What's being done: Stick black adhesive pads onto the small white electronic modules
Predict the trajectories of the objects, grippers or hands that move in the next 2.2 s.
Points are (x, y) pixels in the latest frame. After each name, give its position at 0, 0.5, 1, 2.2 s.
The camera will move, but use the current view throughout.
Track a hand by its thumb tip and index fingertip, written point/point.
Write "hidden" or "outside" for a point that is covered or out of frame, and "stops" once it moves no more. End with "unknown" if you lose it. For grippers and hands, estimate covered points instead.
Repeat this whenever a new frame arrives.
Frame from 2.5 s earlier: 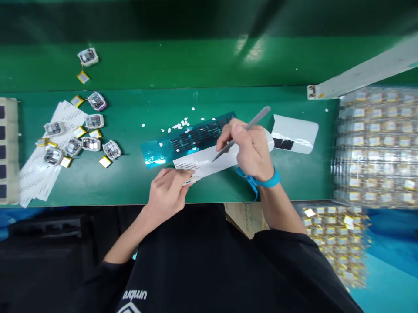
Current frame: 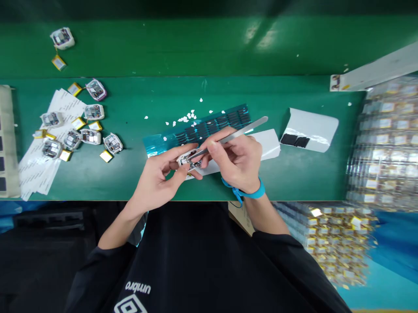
white electronic module with yellow battery: (188, 160) hidden hidden (171, 115)
metal tweezers: (229, 137) (213, 125) (214, 134) (212, 163)
left hand: (198, 165)/(202, 148) (171, 158)/(181, 153) (178, 152)/(188, 152) (180, 114)/(174, 120)
right hand: (206, 142)/(201, 151) (199, 128)/(197, 140) (194, 134)/(185, 134) (191, 147)/(180, 145)

